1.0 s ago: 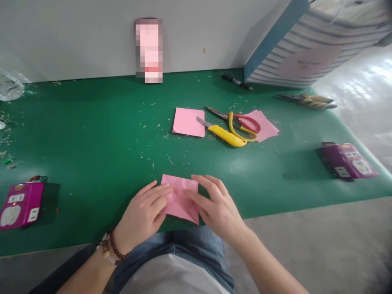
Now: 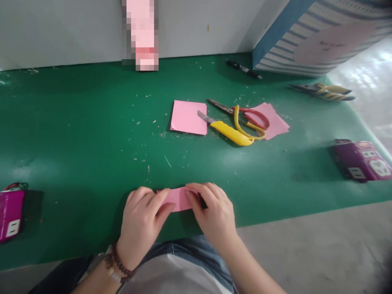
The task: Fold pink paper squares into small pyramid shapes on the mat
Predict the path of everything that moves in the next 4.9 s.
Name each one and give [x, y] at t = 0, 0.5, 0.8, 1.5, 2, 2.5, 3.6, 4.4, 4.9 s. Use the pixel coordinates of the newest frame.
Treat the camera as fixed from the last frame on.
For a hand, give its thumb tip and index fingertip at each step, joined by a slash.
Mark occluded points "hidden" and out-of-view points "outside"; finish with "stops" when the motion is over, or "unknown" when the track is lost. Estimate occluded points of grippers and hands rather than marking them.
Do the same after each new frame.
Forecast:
left hand: [171, 201]/[170, 192] [169, 204]/[172, 199] [169, 203]/[172, 198] [168, 203]/[171, 197] [167, 203]/[173, 193] [168, 204]/[171, 194] [161, 206]/[172, 194] [161, 202]/[172, 197] [166, 204]/[172, 197]
right hand: [191, 189]/[186, 188] [191, 190]/[185, 190] [191, 190]/[185, 188] [192, 189]/[184, 187] [190, 190]/[185, 186] [180, 203]/[182, 210] [173, 210]/[172, 214] [189, 211]/[182, 211] [189, 209]/[182, 214]

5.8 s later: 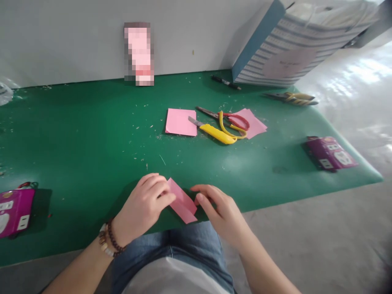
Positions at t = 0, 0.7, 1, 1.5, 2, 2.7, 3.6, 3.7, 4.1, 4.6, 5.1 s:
pink origami paper sheet: [180, 200] [173, 198] [169, 190] stops
left hand: [165, 194]/[175, 196] [155, 200]/[166, 200] [160, 203]/[164, 202] [163, 191]/[169, 185] [160, 189]/[169, 182] [158, 189]/[167, 185] [163, 191]/[167, 182] [162, 190]/[166, 182] [162, 190]/[167, 182] [160, 190]/[166, 184] [152, 188]/[168, 182]
right hand: [200, 194]/[191, 192] [189, 201]/[184, 202] [184, 196]/[184, 196] [183, 181]/[177, 181] [181, 178]/[176, 179] [181, 178]/[176, 180] [179, 181]/[176, 181] [177, 185]/[176, 188] [178, 190]/[179, 196] [193, 189]/[192, 193] [166, 194]/[165, 196]

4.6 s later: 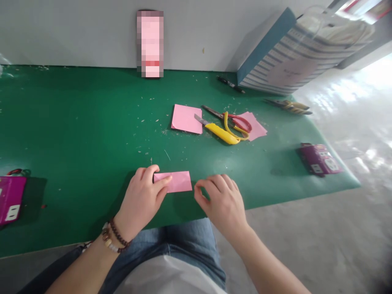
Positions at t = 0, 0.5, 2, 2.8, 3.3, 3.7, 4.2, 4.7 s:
pink origami paper sheet: [173, 182] [172, 182] [173, 182] [174, 182] [182, 174] [178, 177] [172, 174] [172, 174]
left hand: [164, 184]/[170, 179] [157, 182]/[173, 177] [164, 186]/[173, 180] [159, 185]/[173, 169] [173, 177]/[177, 185] [163, 184]/[169, 186] [159, 203]/[173, 187] [163, 202]/[173, 187]
right hand: [198, 185]/[197, 189] [170, 189]/[169, 191] [179, 193]/[172, 196] [191, 188]/[191, 167] [197, 189]/[191, 178] [190, 190]/[185, 192] [181, 181]/[184, 186] [181, 178]/[184, 184]

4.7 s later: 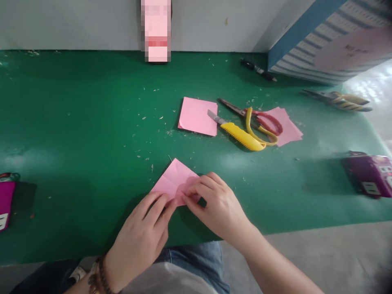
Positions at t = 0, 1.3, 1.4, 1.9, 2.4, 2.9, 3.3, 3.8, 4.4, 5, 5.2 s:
pink origami paper sheet: [176, 185] [176, 185] [176, 185] [180, 184] [179, 185] [180, 184] [181, 186] [181, 187] [184, 187] [187, 183] [187, 182]
left hand: [164, 219]/[176, 201] [157, 217]/[180, 207] [159, 217]/[179, 205] [163, 215]/[180, 207] [162, 215]/[182, 206] [162, 213]/[180, 206] [160, 200]/[184, 191] [162, 205]/[184, 199] [165, 206]/[174, 205] [172, 220]/[181, 200] [171, 223]/[185, 204]
right hand: [186, 191]/[189, 198] [185, 195]/[178, 192] [185, 195]/[177, 192] [192, 198]/[189, 198] [192, 199]/[191, 204] [199, 198]/[200, 203] [196, 199]/[195, 202] [191, 201]/[190, 202] [218, 191]/[205, 184] [195, 204]/[193, 199] [189, 192]/[190, 192]

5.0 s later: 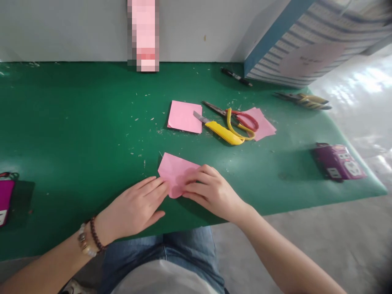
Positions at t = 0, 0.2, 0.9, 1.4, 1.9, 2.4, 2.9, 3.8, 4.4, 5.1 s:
left hand: [163, 208]/[172, 191] [163, 212]/[175, 194] [165, 217]/[176, 195] [164, 217]/[176, 195] [165, 214]/[177, 194] [163, 211]/[176, 194] [163, 206]/[175, 181] [163, 206]/[173, 196] [160, 201]/[171, 196] [171, 219]/[174, 191]
right hand: [183, 192]/[182, 189] [178, 183]/[179, 183] [179, 180]/[181, 181] [183, 178]/[181, 182] [181, 179]/[180, 181] [181, 178]/[180, 181] [176, 190]/[178, 193] [183, 185]/[183, 190] [202, 176]/[198, 174] [206, 183]/[192, 183]

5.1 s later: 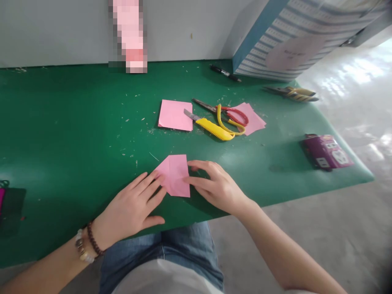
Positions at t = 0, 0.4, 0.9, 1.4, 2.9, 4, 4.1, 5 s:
pink origami paper sheet: [174, 176] [172, 175] [170, 174] [170, 173] [171, 172] [170, 179] [168, 177] [166, 173]
left hand: [165, 217]/[167, 190] [163, 223]/[173, 195] [167, 220]/[174, 191] [167, 219]/[174, 192] [165, 221]/[175, 195] [159, 214]/[162, 199] [157, 215]/[164, 193] [161, 215]/[169, 187]
right hand: [198, 180]/[185, 181] [185, 187]/[182, 187] [175, 178]/[176, 179] [176, 176]/[176, 177] [187, 206]/[179, 206] [201, 178]/[184, 168] [194, 179]/[179, 177] [173, 175]/[171, 175]

